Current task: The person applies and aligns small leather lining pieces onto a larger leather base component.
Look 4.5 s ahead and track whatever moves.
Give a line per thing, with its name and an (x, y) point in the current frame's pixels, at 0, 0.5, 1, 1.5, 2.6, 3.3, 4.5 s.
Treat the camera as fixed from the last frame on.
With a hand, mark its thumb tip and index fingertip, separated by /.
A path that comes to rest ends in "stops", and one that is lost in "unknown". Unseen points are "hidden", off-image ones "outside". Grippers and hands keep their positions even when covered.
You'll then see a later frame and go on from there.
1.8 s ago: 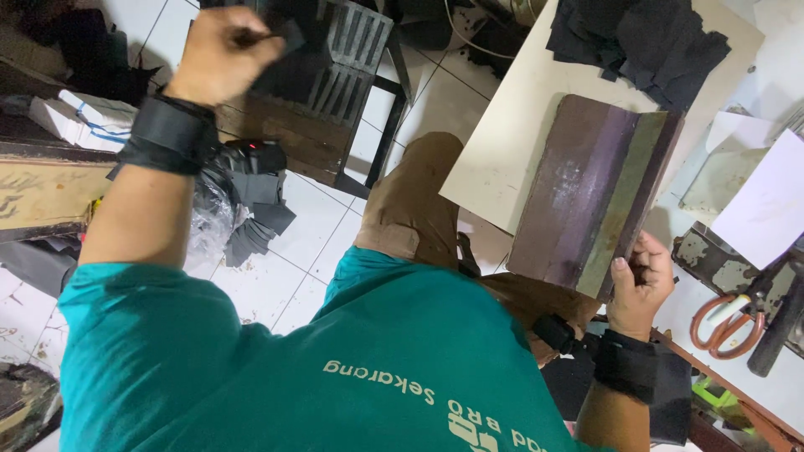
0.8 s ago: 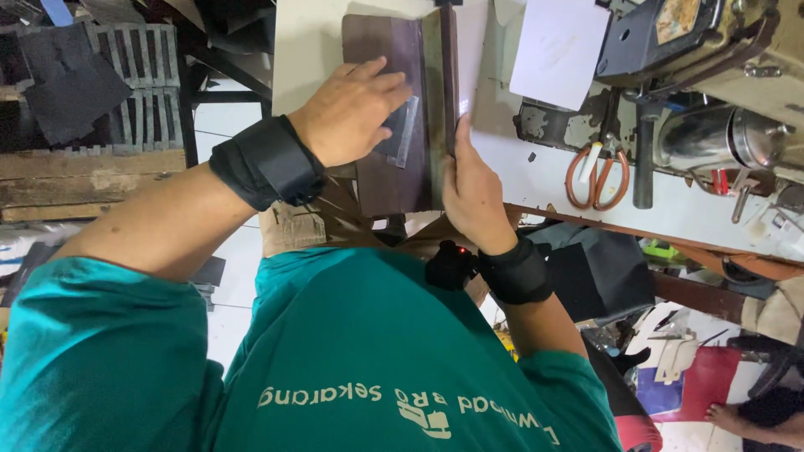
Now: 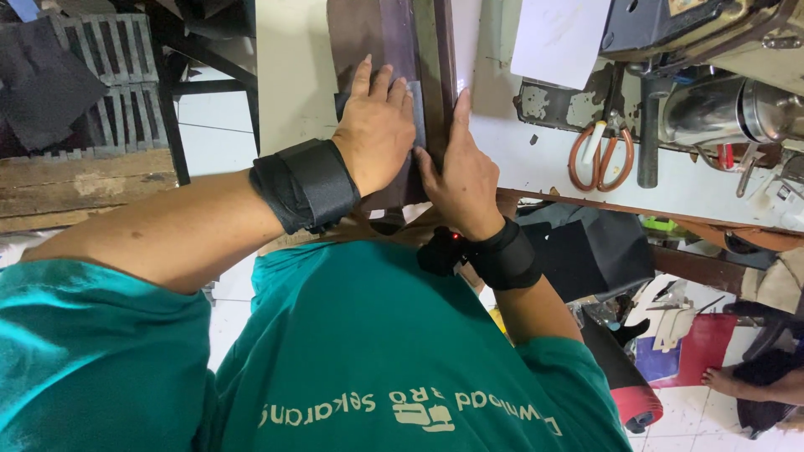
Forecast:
brown hinged folding board: (402, 98) (398, 99) (386, 100) (403, 99) (409, 99) (410, 99) (434, 92)
black lining piece: (387, 116) (386, 118) hidden hidden (404, 119) (399, 119) hidden
left hand: (402, 137)/(402, 89) (409, 156)/(406, 92) (401, 164)/(399, 113) (373, 143)/(405, 98) (384, 128)/(381, 87) (391, 102)/(375, 99) unknown
right hand: (419, 154)/(473, 89) (427, 156)/(468, 89) (422, 186)/(428, 109) (403, 186)/(415, 131) (459, 159)/(487, 98) (462, 167)/(481, 111) (484, 155)/(498, 115)

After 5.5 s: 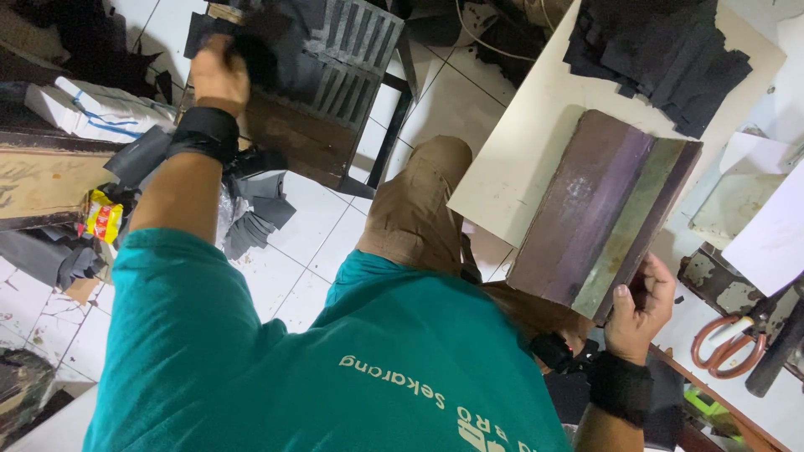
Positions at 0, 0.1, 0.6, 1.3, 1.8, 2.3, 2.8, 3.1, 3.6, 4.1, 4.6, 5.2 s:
brown hinged folding board: (605, 213) (605, 214) (606, 214) (607, 217) (606, 217) (607, 218) (608, 218) (605, 218) (602, 213) (607, 215) (588, 213) (585, 199)
black lining piece: (249, 56) (231, 39) (198, 37) (221, 42) (221, 42) (221, 42) (221, 42) (221, 42) (221, 42) (221, 42) hidden hidden
black lining piece: hidden hidden hidden hidden hidden (316, 77) (317, 82) (305, 100) (297, 94) (308, 128) (501, 182) (559, 213)
left hand: (240, 61)/(234, 42) (230, 57)/(219, 45) (215, 67)/(202, 60) (318, 84)/(327, 47) (321, 92)/(324, 56) (321, 91)/(317, 61) (312, 114)/(306, 95) (326, 97)/(317, 76) (309, 68)/(290, 59) (325, 109)/(316, 82) (526, 180)/(534, 153) (551, 218)/(579, 188)
right hand: (622, 282)/(646, 257) (623, 283)/(647, 258) (623, 283)/(647, 257) (622, 286)/(646, 261) (622, 287)/(647, 261) (624, 286)/(648, 262) (625, 286)/(646, 262) (623, 285)/(646, 261) (621, 282)/(644, 259) (624, 283)/(646, 260) (607, 270)/(641, 240) (584, 249)/(653, 227)

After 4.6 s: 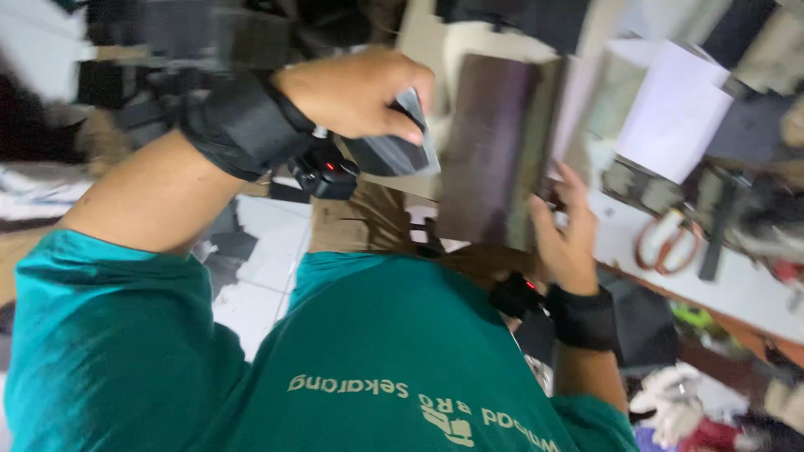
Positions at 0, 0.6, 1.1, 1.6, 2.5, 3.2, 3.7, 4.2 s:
brown hinged folding board: (502, 151) (494, 138) (491, 138) (489, 136) (487, 139) (503, 125) (494, 138) (494, 135)
black lining piece: (394, 143) (476, 159) (479, 160) (488, 158) hidden hidden (479, 160) (476, 161)
left hand: (416, 135)/(417, 106) (470, 166)/(488, 129) (482, 174)/(499, 137) (485, 184)/(504, 135) (465, 195)/(465, 165) (474, 179)/(498, 154) (455, 171)/(477, 110) (463, 165)/(471, 118)
right hand: (535, 201)/(558, 162) (509, 187)/(564, 147) (499, 190)/(565, 146) (504, 194)/(560, 146) (483, 224)/(511, 161) (469, 217)/(500, 172) (534, 215)/(569, 168) (529, 209)/(566, 158)

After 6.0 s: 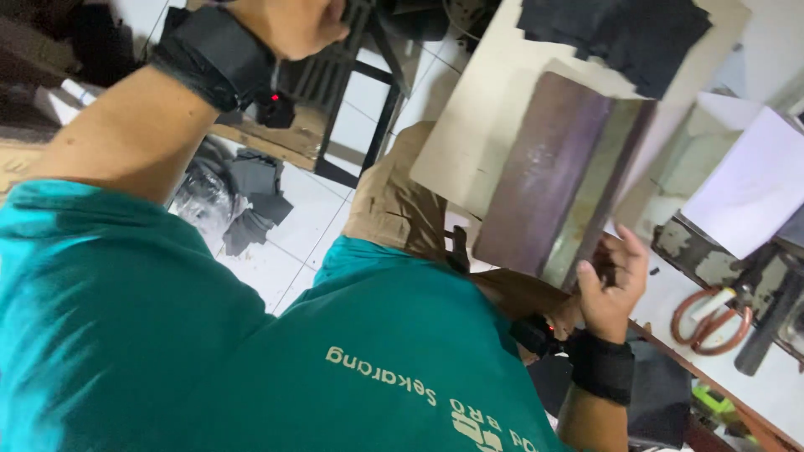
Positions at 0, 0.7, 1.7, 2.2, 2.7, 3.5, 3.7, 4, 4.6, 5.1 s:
brown hinged folding board: (565, 178) (583, 193) (594, 197) (589, 195) (589, 197) (547, 165) (550, 166) (552, 169) (547, 169) (544, 165)
black lining piece: hidden hidden (257, 79) (268, 84) (298, 77) (509, 192) (511, 190) (526, 182) (526, 182) hidden
left hand: (344, 32)/(332, 18) (224, 76)/(218, 56) (146, 31)/(144, 27) (282, 93)/(275, 54) (277, 84)/(263, 62) (548, 192)/(565, 169) (549, 177)/(580, 153) (515, 204)/(548, 171) (528, 212)/(553, 177) (527, 209)/(536, 177)
right hand: (583, 261)/(619, 230) (593, 263)/(624, 241) (606, 265)/(632, 244) (602, 263)/(627, 243) (600, 265)/(627, 241) (567, 224)/(617, 188) (553, 221)/(621, 193) (540, 219)/(628, 193) (546, 224)/(618, 191) (552, 234)/(599, 182)

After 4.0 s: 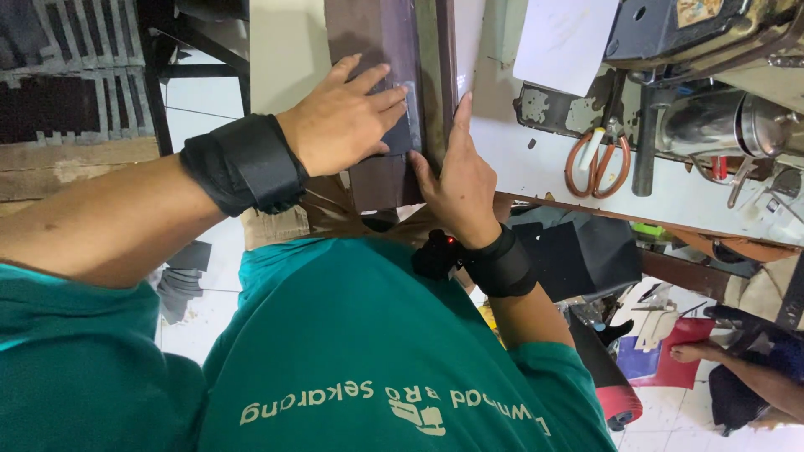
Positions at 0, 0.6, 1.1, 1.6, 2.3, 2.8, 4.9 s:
brown hinged folding board: (396, 100) (392, 102) (383, 101) (389, 103) (395, 88) (402, 103) (441, 101)
black lining piece: (392, 121) (392, 121) hidden hidden hidden (400, 126) (28, 41)
left hand: (382, 152)/(397, 103) (398, 154)/(405, 106) (398, 151)/(392, 113) (392, 157)/(388, 130) (389, 143)/(407, 109) (379, 149)/(387, 63) (10, 45)/outside
right hand: (412, 156)/(475, 92) (422, 157)/(466, 95) (426, 167)/(439, 95) (406, 191)/(419, 119) (389, 181)/(407, 124) (457, 174)/(484, 107) (485, 171)/(498, 130)

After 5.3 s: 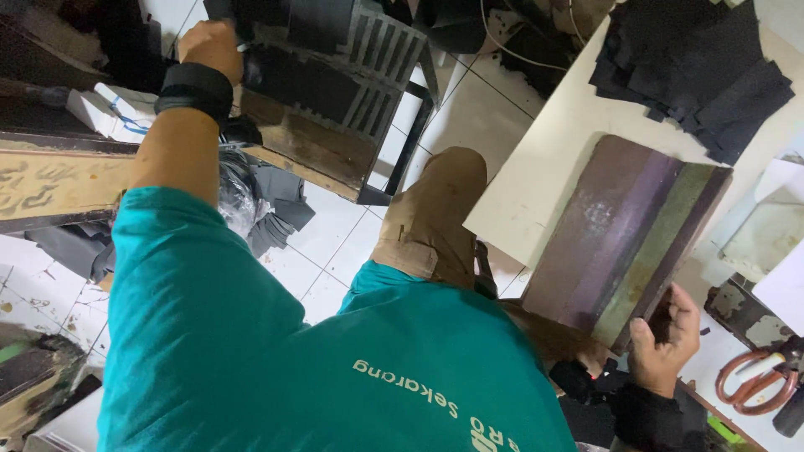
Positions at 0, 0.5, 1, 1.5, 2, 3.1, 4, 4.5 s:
brown hinged folding board: (626, 239) (630, 247) (622, 240) (601, 223) (628, 233) (609, 224) (623, 232) (617, 234)
black lining piece: hidden (244, 57) (330, 100) (444, 156) (603, 235) (604, 241) hidden hidden
left hand: (234, 49)/(222, 42) (226, 52)/(223, 52) (320, 20)/(321, 10) (592, 201)/(623, 162) (603, 235)/(632, 206) (590, 263)/(620, 224) (574, 273)/(586, 235) (569, 269)/(610, 248)
right hand: (638, 317)/(666, 290) (643, 317)/(669, 295) (638, 309)/(665, 284) (622, 289)/(661, 261) (633, 288)/(690, 254) (604, 273)/(690, 252) (598, 310)/(652, 256) (570, 301)/(612, 270)

